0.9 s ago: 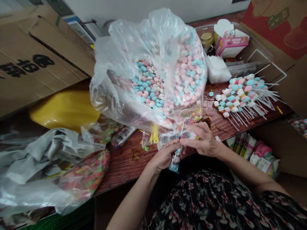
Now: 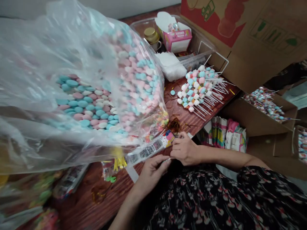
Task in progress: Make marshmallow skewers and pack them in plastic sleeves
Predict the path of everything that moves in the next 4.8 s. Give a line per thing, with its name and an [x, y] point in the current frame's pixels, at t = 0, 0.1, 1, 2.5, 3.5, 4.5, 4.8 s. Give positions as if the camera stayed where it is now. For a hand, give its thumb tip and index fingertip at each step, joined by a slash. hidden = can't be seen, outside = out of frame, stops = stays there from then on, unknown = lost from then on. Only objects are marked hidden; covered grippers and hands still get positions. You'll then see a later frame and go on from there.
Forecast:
marshmallow skewer in printed sleeve: [169, 162] [171, 161] [161, 157] [158, 195] [161, 187] hidden hidden
gold twist tie: [170, 158] [172, 155] [158, 150] hidden hidden hidden hidden
left hand: [172, 163]/[173, 166] [173, 160]/[174, 163] [164, 150]/[168, 151] [169, 201]/[168, 195] [154, 167]/[142, 146] [148, 186]/[153, 177] [157, 151]/[160, 146]
right hand: [172, 158]/[174, 158] [177, 150]/[177, 149] [168, 153]/[159, 154] [173, 190]/[174, 185] [154, 164]/[156, 168] [193, 156]/[188, 156] [211, 142]/[209, 142]

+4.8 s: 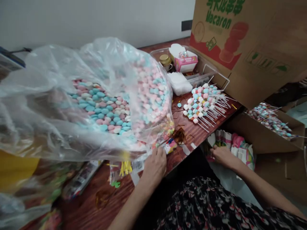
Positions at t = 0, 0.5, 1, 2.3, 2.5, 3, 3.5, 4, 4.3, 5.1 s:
marshmallow skewer with white, blue and pink pieces: hidden hidden [202, 111] [179, 149] [177, 149] [173, 152] [170, 157] [168, 161] [167, 160] [171, 171]
printed clear plastic sleeve: [153, 157] [153, 157] [153, 157] [156, 155] [156, 156] [158, 156] [158, 161] [160, 166] [161, 163] [164, 175]
left hand: [162, 159]/[164, 154] [161, 158]/[162, 155] [162, 158]/[161, 156] [159, 158]/[157, 162] [158, 158]/[158, 161] [159, 161]/[160, 162] [159, 163]/[164, 155] [171, 168]/[167, 166] [169, 167]/[166, 165] [183, 188]/[175, 180]
right hand: [214, 154]/[212, 154] [208, 115]/[207, 115] [206, 115]/[205, 115] [198, 143]/[193, 143] [197, 143]/[191, 144] [193, 144]/[188, 146] [189, 149]/[183, 149] [183, 151]/[181, 152] [182, 148]/[184, 149] [185, 155]/[185, 155]

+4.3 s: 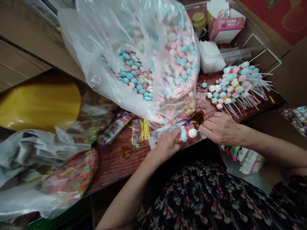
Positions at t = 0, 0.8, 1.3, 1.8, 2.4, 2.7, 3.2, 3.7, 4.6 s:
marshmallow skewer with white, blue and pink pieces: [184, 136] [188, 147] [186, 146] [189, 148] [185, 148] [186, 147] [188, 142] [185, 142] [177, 140]
printed clear plastic sleeve: [177, 137] [182, 149] [181, 148] [182, 153] [178, 146] [181, 149] [182, 146] [183, 143] [176, 140]
left hand: [182, 143]/[180, 141] [196, 165]/[188, 156] [196, 160]/[187, 151] [188, 169]/[190, 154] [189, 152]/[183, 147] [193, 156]/[186, 150] [191, 146]/[196, 137] [186, 154]/[185, 149] [173, 141]/[173, 139]
right hand: [203, 130]/[204, 131] [205, 137]/[204, 137] [204, 144]/[206, 145] [207, 142]/[204, 141] [211, 158]/[205, 152] [208, 147]/[206, 145] [204, 139]/[202, 140] [205, 137]/[201, 137] [195, 137]/[196, 139]

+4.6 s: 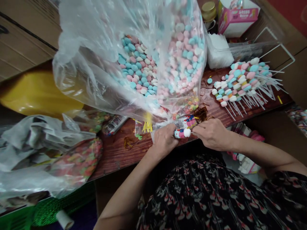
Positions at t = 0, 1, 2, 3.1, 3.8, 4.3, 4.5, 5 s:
marshmallow skewer with white, blue and pink pieces: [179, 134] [179, 142] [180, 139] [179, 141] [181, 138] [175, 140] [171, 137] [175, 141]
printed clear plastic sleeve: [178, 134] [179, 142] [179, 139] [179, 141] [181, 138] [175, 140] [171, 137] [175, 141]
left hand: [175, 135]/[175, 133] [188, 152]/[183, 146] [187, 144]/[184, 141] [190, 151]/[185, 146] [195, 143]/[193, 141] [177, 134]/[182, 134] [171, 127]/[175, 131] [173, 132]/[178, 133]
right hand: [197, 132]/[197, 134] [190, 140]/[192, 138] [194, 140]/[195, 138] [197, 140]/[195, 140] [185, 133]/[184, 135] [181, 124]/[181, 130] [180, 119]/[176, 112] [178, 129]/[174, 132]

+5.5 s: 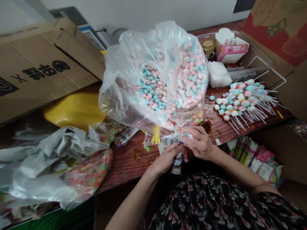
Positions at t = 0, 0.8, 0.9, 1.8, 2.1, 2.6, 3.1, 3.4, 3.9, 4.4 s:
marshmallow skewer with white, blue and pink pieces: [178, 160] [175, 163] [177, 166] [179, 150] [178, 151] [181, 147] [182, 147] [186, 146] [181, 169] [179, 166]
printed clear plastic sleeve: [178, 160] [175, 163] [177, 166] [179, 150] [178, 151] [181, 147] [182, 147] [186, 146] [181, 169] [179, 166]
gold twist tie: hidden hidden hidden hidden [208, 118] [181, 137] [184, 140] [189, 141] [192, 156] hidden
left hand: [183, 148]/[184, 157] [183, 152]/[184, 158] [186, 155]/[184, 163] [183, 145]/[184, 143] [181, 144]/[182, 143] [184, 140]/[187, 144] [185, 142]/[186, 147] [191, 144]/[192, 151] [192, 170]/[192, 171] [189, 167]/[190, 169]
right hand: [187, 144]/[180, 142] [187, 154]/[180, 153] [190, 158]/[182, 158] [211, 118]/[208, 116] [215, 114]/[211, 115] [190, 141]/[180, 138] [190, 145]/[189, 136] [190, 146]/[192, 147] [196, 167]/[193, 167] [191, 166]/[193, 165]

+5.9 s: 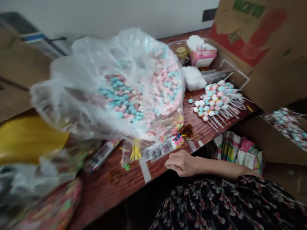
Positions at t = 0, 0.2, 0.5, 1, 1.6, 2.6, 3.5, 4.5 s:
marshmallow skewer with white, pink and green pieces: hidden hidden [225, 84] [221, 81] [218, 118] [198, 133] [187, 135] [184, 143]
printed clear plastic sleeve: [163, 148] [163, 148] [163, 148] [163, 148] [163, 148] [168, 144] stops
right hand: [170, 166]/[168, 168] [196, 126]/[192, 127] [236, 78]/[235, 75] [233, 72]/[230, 77] [239, 110]/[237, 112] [224, 131]/[220, 131] [208, 129]/[205, 130] [205, 139]/[203, 140]

